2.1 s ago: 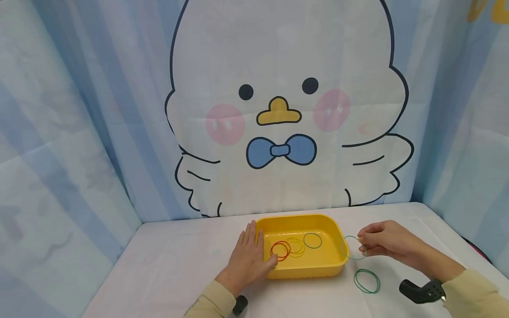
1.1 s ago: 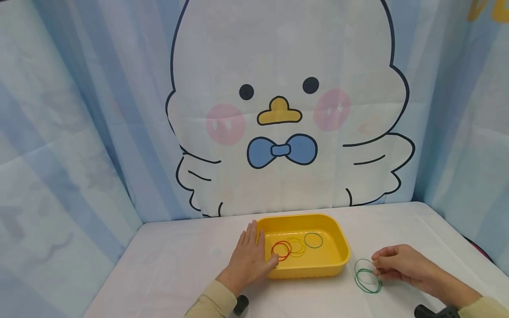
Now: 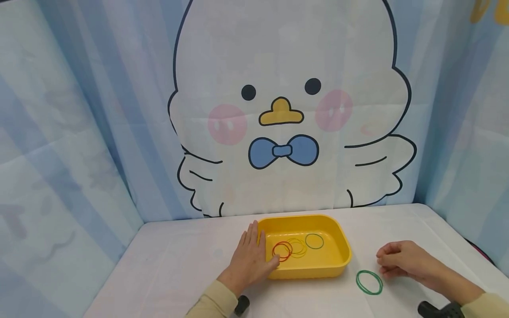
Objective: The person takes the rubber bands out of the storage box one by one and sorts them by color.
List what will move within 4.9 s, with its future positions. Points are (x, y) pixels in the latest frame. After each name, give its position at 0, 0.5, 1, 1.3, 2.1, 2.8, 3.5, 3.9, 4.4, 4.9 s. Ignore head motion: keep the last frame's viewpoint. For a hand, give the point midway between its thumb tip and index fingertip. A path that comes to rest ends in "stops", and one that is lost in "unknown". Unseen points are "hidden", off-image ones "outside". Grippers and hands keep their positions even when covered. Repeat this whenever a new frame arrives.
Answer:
right hand: (375, 257) (368, 239) (350, 229) (340, 226) (326, 225) (321, 230) (321, 229) (321, 229) (318, 236) (318, 239)

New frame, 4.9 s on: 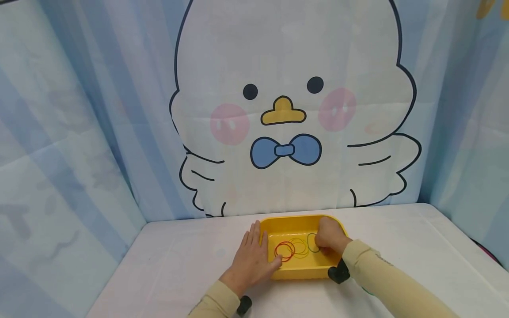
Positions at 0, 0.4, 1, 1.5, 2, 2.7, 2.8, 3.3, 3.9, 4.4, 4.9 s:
green rubber band: (314, 243) (314, 242) (312, 242) (311, 241) (309, 240) (314, 240) (312, 238) (319, 233) (341, 241) (359, 251) (365, 264)
right hand: (321, 239) (320, 241) (317, 241) (317, 241) (316, 238) (319, 230) (320, 229) (327, 227) (348, 232) (366, 241) (373, 256)

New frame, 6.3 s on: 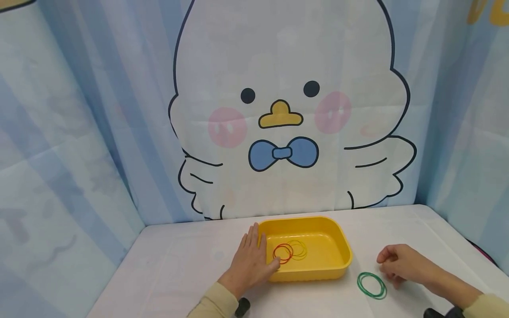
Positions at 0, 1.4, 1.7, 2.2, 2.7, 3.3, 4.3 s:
right hand: (377, 263) (323, 234) stops

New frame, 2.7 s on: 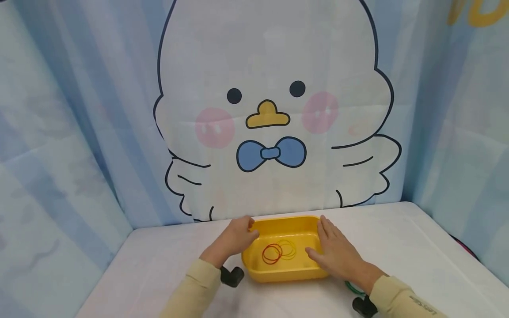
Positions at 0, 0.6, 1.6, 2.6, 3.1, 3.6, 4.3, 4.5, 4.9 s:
left hand: (258, 227) (260, 234) (263, 239) (266, 246) unknown

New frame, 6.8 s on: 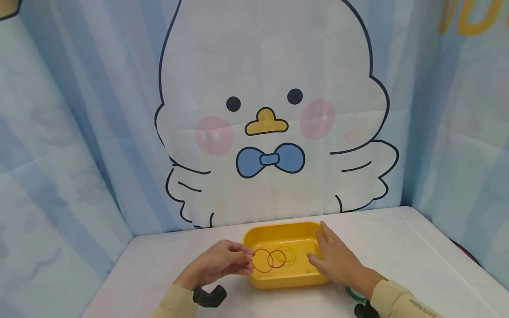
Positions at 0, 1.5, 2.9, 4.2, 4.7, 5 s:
red rubber band: (262, 261) (241, 305) stops
left hand: (255, 253) (235, 299) (233, 268) (264, 237) (269, 242) (269, 246)

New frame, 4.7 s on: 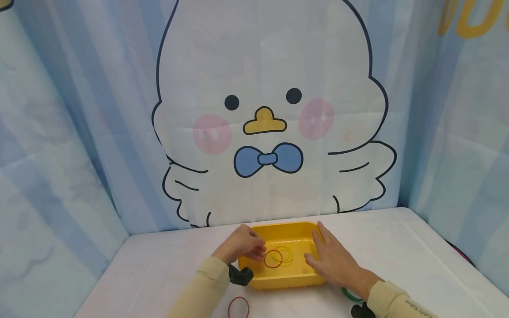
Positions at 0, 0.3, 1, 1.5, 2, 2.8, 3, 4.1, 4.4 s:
left hand: (266, 242) (266, 246) (265, 248) (266, 251) (267, 252) (270, 252) (270, 252) (270, 251) (272, 247)

